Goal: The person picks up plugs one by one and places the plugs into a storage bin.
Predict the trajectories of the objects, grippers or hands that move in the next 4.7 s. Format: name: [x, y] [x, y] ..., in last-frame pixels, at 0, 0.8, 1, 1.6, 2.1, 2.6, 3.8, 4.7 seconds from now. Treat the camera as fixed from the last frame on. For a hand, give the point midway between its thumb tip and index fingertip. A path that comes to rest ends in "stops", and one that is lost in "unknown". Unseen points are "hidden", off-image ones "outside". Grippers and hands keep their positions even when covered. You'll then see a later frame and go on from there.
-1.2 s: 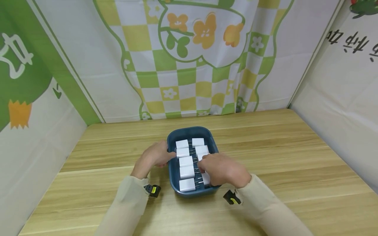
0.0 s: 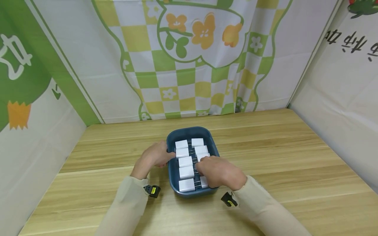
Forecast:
left hand: [167, 157] [167, 157] [167, 157] [167, 157] [167, 157] [168, 142] [176, 130] [177, 130]
right hand: [200, 177] [201, 175] [201, 175] [200, 172] [198, 169] [193, 140] [189, 130] [188, 132]

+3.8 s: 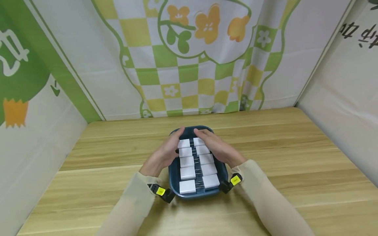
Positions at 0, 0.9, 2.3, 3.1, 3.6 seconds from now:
dark blue storage bin: [197, 163] [197, 163] [197, 163] [197, 163] [199, 153]
left hand: [177, 129] [178, 129] [189, 185] [164, 163] [168, 155]
right hand: [191, 130] [190, 132] [198, 171] [216, 152] [217, 151]

